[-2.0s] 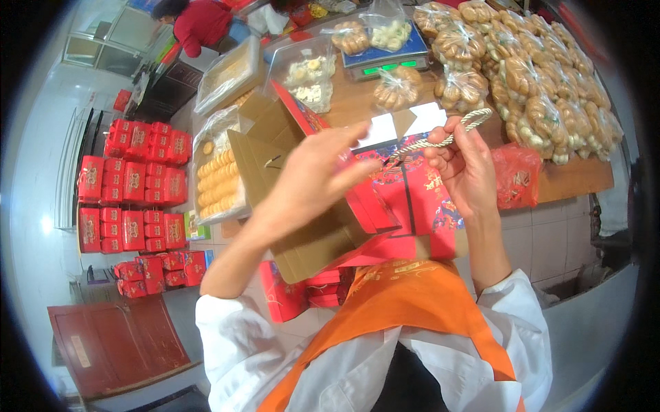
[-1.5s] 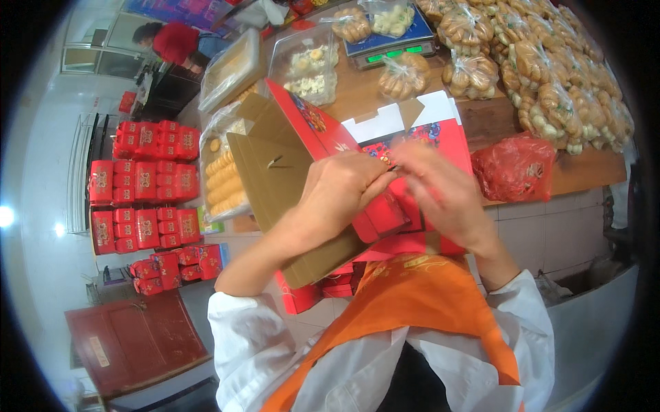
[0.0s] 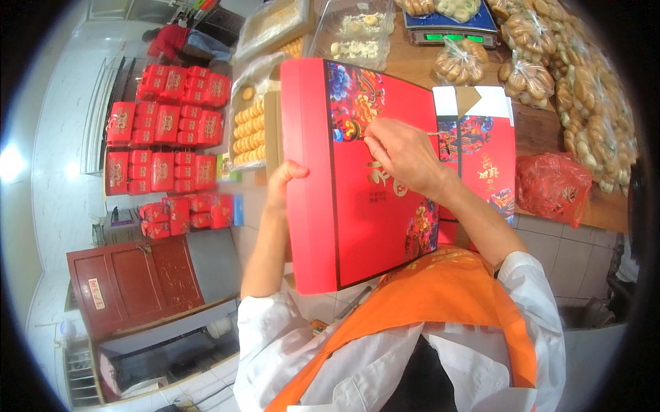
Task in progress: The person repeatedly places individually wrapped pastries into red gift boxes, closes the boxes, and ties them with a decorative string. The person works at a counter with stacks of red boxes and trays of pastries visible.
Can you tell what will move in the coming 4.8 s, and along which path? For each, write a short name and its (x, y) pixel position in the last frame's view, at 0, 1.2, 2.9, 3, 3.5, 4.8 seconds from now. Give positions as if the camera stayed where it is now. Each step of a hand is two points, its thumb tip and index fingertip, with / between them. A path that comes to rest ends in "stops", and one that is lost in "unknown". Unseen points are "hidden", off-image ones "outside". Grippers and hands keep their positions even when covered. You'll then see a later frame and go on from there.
red cardboard gift box: (351, 175) (360, 173) (374, 175) (374, 174) (383, 177) (383, 161)
left hand: (299, 167)/(315, 157) (323, 162)/(337, 149) (383, 210)/(390, 192) (386, 219)/(395, 197) (392, 225)/(400, 196) (368, 214)/(381, 202)
right hand: (370, 138)/(376, 138) (377, 115)/(381, 111) (441, 209)/(434, 203) (426, 200)/(418, 192) (413, 202)/(412, 202) (425, 192)/(419, 186)

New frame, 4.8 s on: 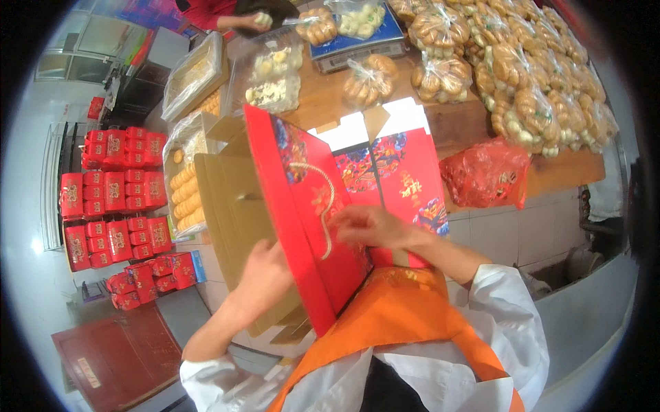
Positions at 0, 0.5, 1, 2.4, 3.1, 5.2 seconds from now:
red cardboard gift box: (289, 221) (276, 205) (268, 181) (279, 178) (271, 184) (329, 192)
gold twisted rope handle: (330, 201) (333, 207) hidden hidden hidden (356, 239)
clear bag of brown pastries: (369, 80) (368, 89) (365, 41) (311, 169) (298, 171) (365, 191)
clear bag of white pastries: hidden hidden (366, 82) (366, 82) (365, 78) (296, 224)
left hand: (292, 269)/(300, 254) (300, 294)/(302, 250) (267, 277)/(267, 257) (236, 257)/(235, 241) (239, 257)/(237, 241) (266, 266)/(260, 244)
right hand: (339, 236)/(334, 230) (367, 80)/(371, 80) (378, 22)/(378, 15) (357, 63)/(355, 59) (383, 68)/(379, 60) (456, 175)/(447, 150)

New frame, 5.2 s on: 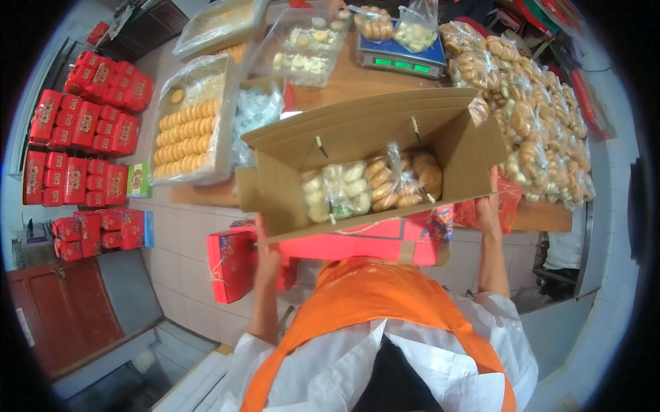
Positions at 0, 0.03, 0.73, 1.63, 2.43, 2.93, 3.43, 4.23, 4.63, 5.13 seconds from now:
red cardboard gift box: (371, 170) (370, 170) (369, 171) (373, 177) (369, 178) (353, 182) (352, 192) (370, 179) (377, 182) (366, 183)
gold twisted rope handle: (369, 226) (368, 226) (383, 225) (340, 219) (407, 212) (384, 220) (356, 228) (379, 224) stops
clear bag of brown pastries: (403, 179) (403, 179) (382, 150) (399, 154) hidden hidden hidden hidden hidden hidden
clear bag of white pastries: (335, 192) (336, 192) (341, 165) (350, 170) (339, 171) hidden hidden hidden hidden hidden
left hand: (273, 234)/(265, 208) (281, 236)/(264, 204) (280, 200)/(276, 178) (443, 200)/(412, 181) (441, 186)/(405, 168) (260, 149)/(259, 130) (296, 224)/(277, 163) (339, 163)/(311, 156) (330, 196)/(316, 150) (330, 225)/(324, 169)
right hand: (483, 187)/(473, 167) (481, 185)/(473, 162) (474, 147)/(477, 117) (470, 152)/(466, 115) (460, 134)/(459, 112) (350, 212)/(354, 163) (340, 221)/(350, 173) (437, 149)/(433, 120) (439, 153)/(426, 119) (445, 193)/(429, 140)

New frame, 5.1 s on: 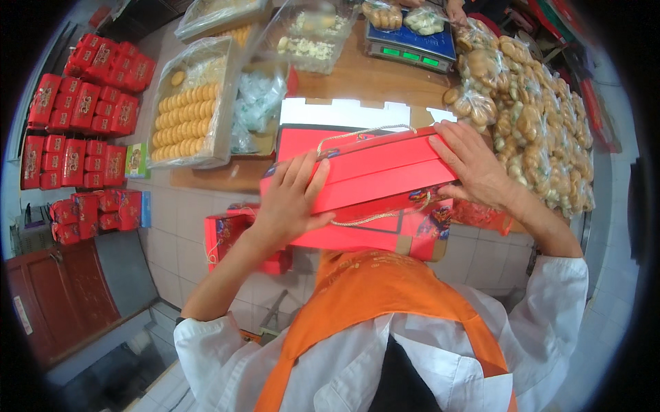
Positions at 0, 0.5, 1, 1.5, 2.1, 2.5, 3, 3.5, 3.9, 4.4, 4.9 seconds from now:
red cardboard gift box: (366, 177) (384, 199) (335, 233) (217, 386) (165, 316) (233, 249) (228, 252) (243, 261) stops
red cardboard gift box: (361, 229) (361, 229) (361, 229) (361, 229) (361, 229) (361, 229) (361, 229) (364, 175) (379, 148) (379, 175) (386, 151)
gold twisted rope handle: (379, 216) (384, 216) (351, 233) (201, 353) (196, 291) (245, 255) (247, 259) hidden hidden hidden hidden
left hand: (328, 217)/(324, 161) (329, 189)/(303, 139) (468, 208)/(456, 181) (211, 352)/(194, 354) (193, 283)/(198, 285) (238, 265)/(242, 270) (219, 228)/(218, 225) (281, 183)/(272, 186) (250, 178)/(256, 178) (233, 193)/(226, 182) (210, 171)/(194, 157)
right hand: (445, 191)/(433, 137) (426, 169)/(417, 129) (482, 190)/(436, 171) (191, 381)/(135, 267) (221, 303)/(213, 289) (295, 270)/(294, 260) (421, 192)/(431, 180) (444, 170)/(448, 165) (497, 152)/(502, 146) (543, 131)/(559, 120) (541, 149)/(563, 115)

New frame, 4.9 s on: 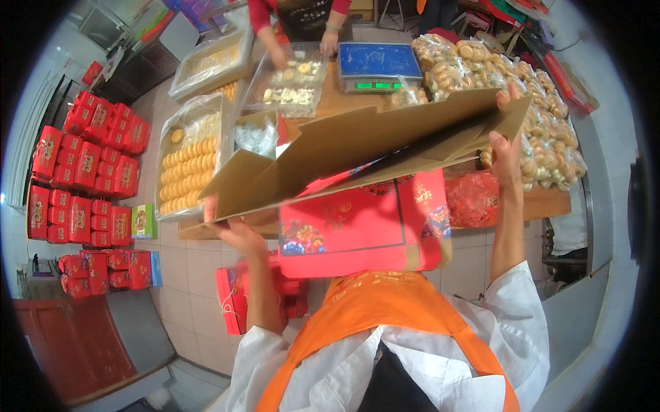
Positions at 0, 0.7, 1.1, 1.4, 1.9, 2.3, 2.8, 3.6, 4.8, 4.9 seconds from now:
red cardboard gift box: (366, 154) (370, 153) (357, 144) (343, 137) (354, 166) (353, 161) (347, 172) (345, 178) (369, 196) (359, 177)
left hand: (221, 207)/(206, 196) (274, 219)/(238, 206) (251, 203)/(217, 198) (255, 193)/(222, 181) (340, 203)/(321, 190) (353, 163)/(339, 167) (250, 166)/(242, 152) (267, 185)/(242, 142) (263, 192)/(256, 182) (230, 198)/(220, 184)
right hand: (498, 117)/(516, 85) (468, 87)/(505, 75) (472, 114)/(496, 69) (452, 130)/(460, 64) (487, 150)/(453, 82) (524, 139)/(476, 94) (432, 164)/(427, 167) (446, 144)/(453, 104) (480, 127)/(465, 113) (511, 92)/(478, 79)

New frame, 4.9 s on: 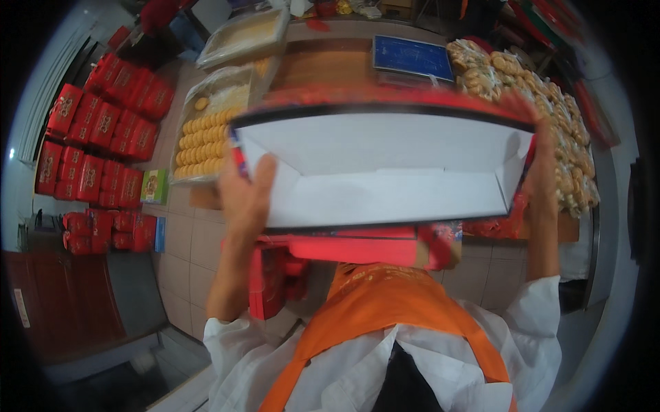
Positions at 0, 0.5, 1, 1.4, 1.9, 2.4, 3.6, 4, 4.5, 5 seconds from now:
red cardboard gift box: (382, 165) (350, 144) (322, 167) (312, 172) (386, 162) (386, 162) (386, 162) (386, 166) (394, 168) (399, 166)
gold twisted rope handle: hidden hidden hidden hidden (563, 172) (484, 164) (536, 200) (483, 180) (482, 165) (478, 173)
gold twisted rope handle: hidden hidden hidden hidden (563, 172) (489, 150) (396, 89) hidden hidden hidden
left hand: (253, 164)/(244, 150) (288, 194)/(291, 192) (281, 243)/(289, 245) (268, 239)/(280, 239) (263, 147)/(282, 131) (499, 166)/(498, 178) (416, 98)/(415, 102) (406, 123)/(408, 130) (418, 126)/(425, 134) (430, 134)/(438, 140)
right hand: (541, 104)/(510, 88) (431, 150)/(434, 140) (498, 214)/(498, 210) (494, 214)/(495, 214) (572, 166)/(561, 166) (481, 188)/(470, 194) (508, 164)/(506, 153) (454, 144)/(455, 141) (447, 143)/(449, 143) (432, 139)/(435, 140)

